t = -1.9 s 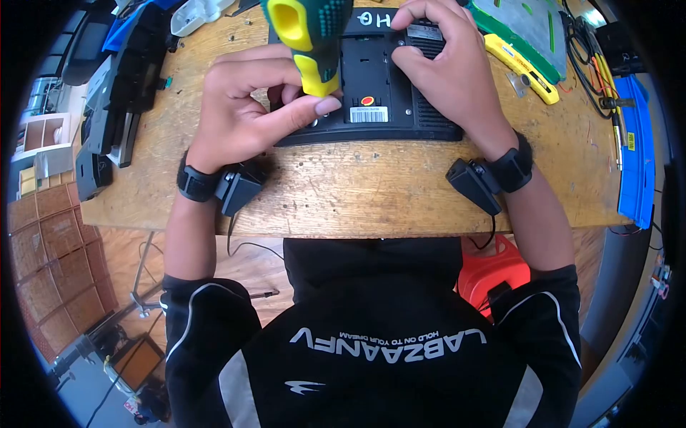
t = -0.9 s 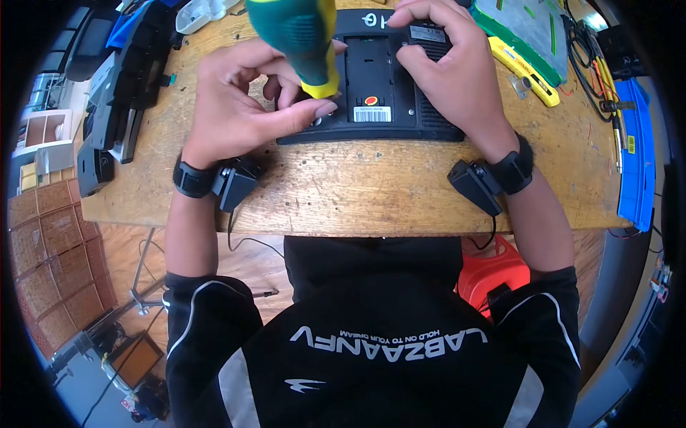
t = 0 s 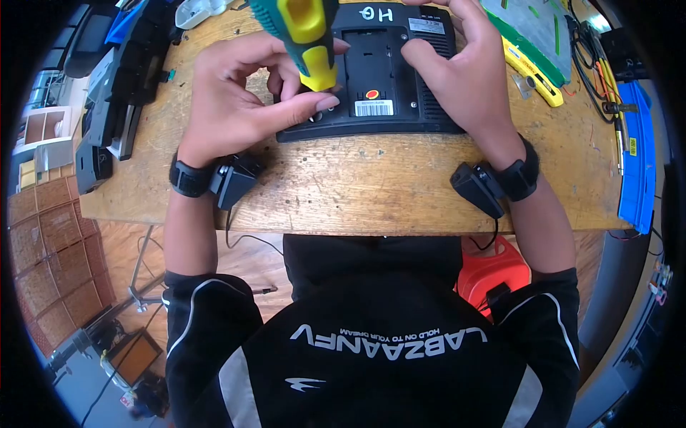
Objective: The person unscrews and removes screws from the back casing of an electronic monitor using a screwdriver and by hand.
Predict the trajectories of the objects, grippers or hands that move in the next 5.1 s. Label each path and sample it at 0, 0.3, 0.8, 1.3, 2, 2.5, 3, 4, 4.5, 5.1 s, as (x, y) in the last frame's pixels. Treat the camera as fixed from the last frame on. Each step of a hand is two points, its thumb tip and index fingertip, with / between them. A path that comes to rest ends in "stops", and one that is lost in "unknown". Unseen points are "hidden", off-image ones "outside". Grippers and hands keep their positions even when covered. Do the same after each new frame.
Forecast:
green and yellow screwdriver: (308, 41) (292, 45) (312, 39) (296, 40) (259, 47) (280, 43) (302, 44) (291, 44) (302, 45) (246, 55)
left hand: (321, 97)/(323, 70) (320, 109)/(330, 63) (324, 94)/(334, 48) (323, 88)/(318, 63) (286, 85)/(281, 24) (286, 90)/(284, 21) (318, 85)/(315, 51) (303, 96)/(295, 24) (289, 88)/(287, 27) (302, 108)/(288, 24)
right hand: (417, 38)/(418, 6) (411, 39)/(410, 6) (406, 40)/(405, 8) (404, 40)/(402, 12) (404, 41)/(402, 15) (402, 40)/(400, 15) (403, 41)/(401, 17) (401, 39)/(399, 15) (416, 27)/(416, 3) (418, 20)/outside

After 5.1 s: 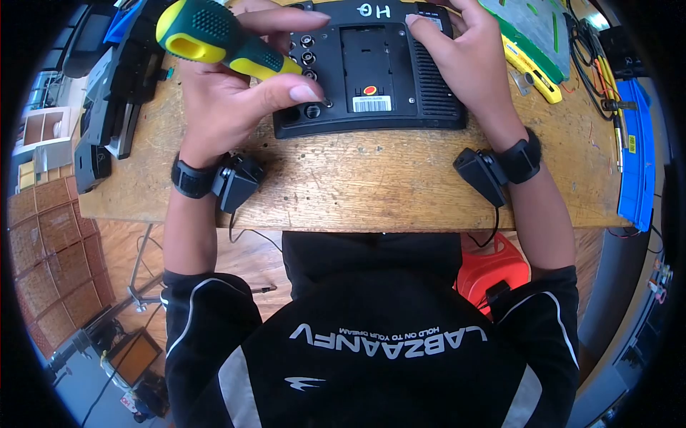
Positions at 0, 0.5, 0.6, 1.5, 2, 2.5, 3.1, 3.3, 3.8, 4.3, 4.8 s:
green and yellow screwdriver: (244, 51) (261, 59) (264, 59) (387, 46) outside outside outside (441, 3) (438, 4) (432, 4) (394, 7)
left hand: (300, 103)/(286, 20) (306, 134)/(266, 29) (313, 134)/(276, 39) (332, 96)/(342, 49) (225, 23)/(220, 22) (233, 22)/(226, 20) (319, 39)/(310, 32) (323, 39)/(312, 34) (324, 37)/(313, 32) (325, 37)/(328, 11) (334, 43)/(330, 23)
right hand: (416, 16)/outside (414, 16)/outside (415, 15)/outside (367, 107)/(364, 34) outside outside outside outside outside/(423, 2) outside/(420, 3) (383, 35)/outside

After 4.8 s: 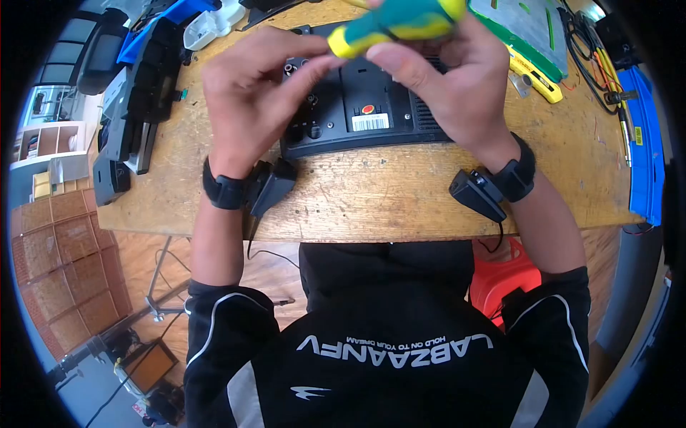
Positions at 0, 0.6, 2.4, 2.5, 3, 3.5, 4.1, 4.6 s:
green and yellow screwdriver: (381, 26) (291, 14) (283, 16) (281, 15) (287, 14) (293, 11) (287, 13) (276, 17)
left hand: (330, 64)/(325, 45) (312, 41)/(303, 27) (316, 44)/(307, 29) (314, 46)/(305, 30) (315, 43)/(302, 5) (310, 44)/(294, 6) (302, 45)/(285, 6) (311, 37)/outside
right hand: (369, 55)/(367, 17) (417, 2)/outside (408, 8)/(397, 4) (409, 7)/(398, 3) (409, 10)/(398, 9) (407, 11)/(398, 12) stops

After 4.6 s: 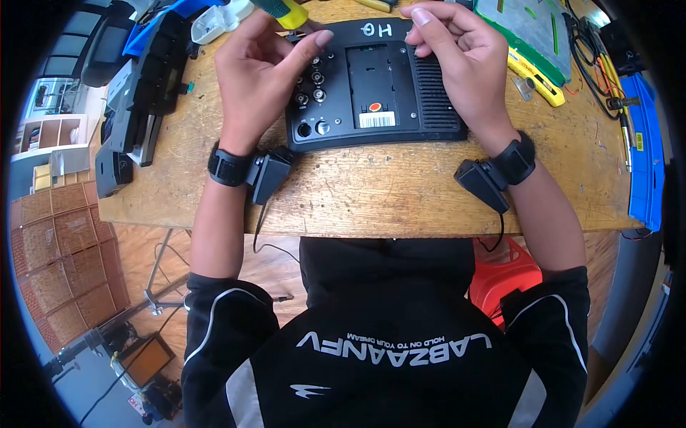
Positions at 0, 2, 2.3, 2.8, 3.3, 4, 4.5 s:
green and yellow screwdriver: (287, 13) (316, 11) (308, 10) (304, 10) (307, 10) (300, 11) (311, 12)
left hand: (322, 34)/outside (325, 37)/outside (330, 37)/outside (328, 38)/(312, 0) (318, 37)/outside (322, 38)/(310, 9) (317, 41)/(303, 8)

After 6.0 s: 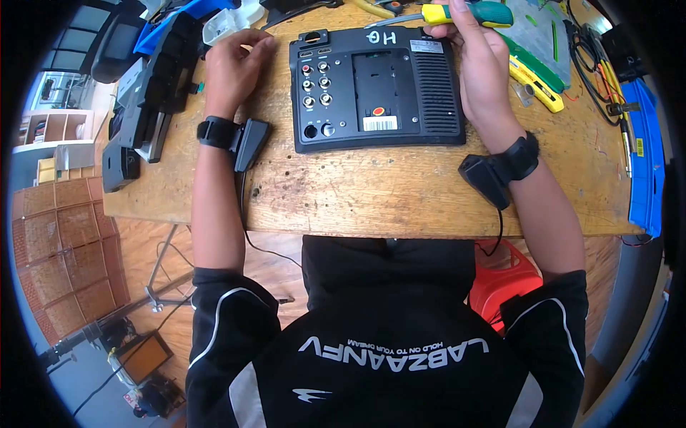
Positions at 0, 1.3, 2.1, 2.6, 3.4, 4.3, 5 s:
green and yellow screwdriver: (448, 14) (465, 14) (455, 15) (451, 17) (454, 16) (452, 23) (427, 36)
left hand: (270, 40)/(264, 38) (405, 57)/(402, 48) (408, 63)/(397, 50) (411, 61)/(398, 49) (408, 60)/(401, 48) (406, 41)/(417, 29) (407, 47)/(406, 35)
right hand: (458, 2)/(440, 24) outside/(451, 10) outside/(452, 10) outside/(452, 10) outside/(450, 10) outside/(455, 17) (433, 11)/outside

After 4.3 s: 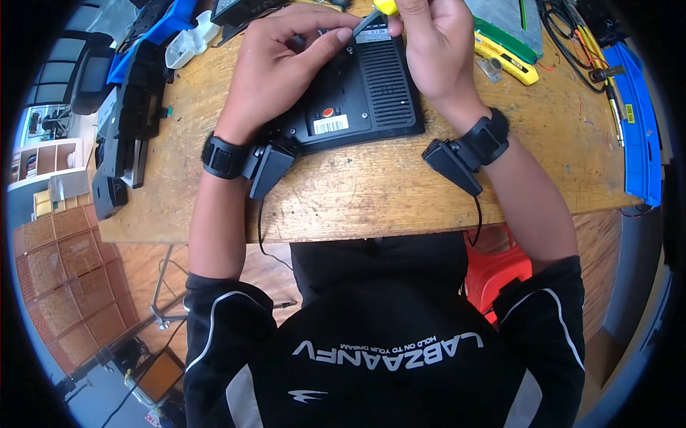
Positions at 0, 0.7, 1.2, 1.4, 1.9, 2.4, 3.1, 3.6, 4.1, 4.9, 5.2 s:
green and yellow screwdriver: (385, 6) (358, 26) (340, 6) (343, 8) (349, 8) (351, 22) (345, 12) (351, 19) (341, 14) stops
left hand: (344, 35)/(355, 21) (346, 41)/(346, 29) (346, 32)/(338, 13) (351, 30)/(340, 3) (349, 29)/outside (352, 32)/(346, 32) (349, 34)/(341, 28) (349, 28)/(346, 27) (345, 28)/(339, 26) (350, 36)/(348, 32) (348, 28)/(347, 24)
right hand: outside outside (341, 17)/outside (347, 5)/outside outside (348, 1)/outside outside outside (346, 3)/outside (339, 14)/(345, 6) (337, 6)/outside

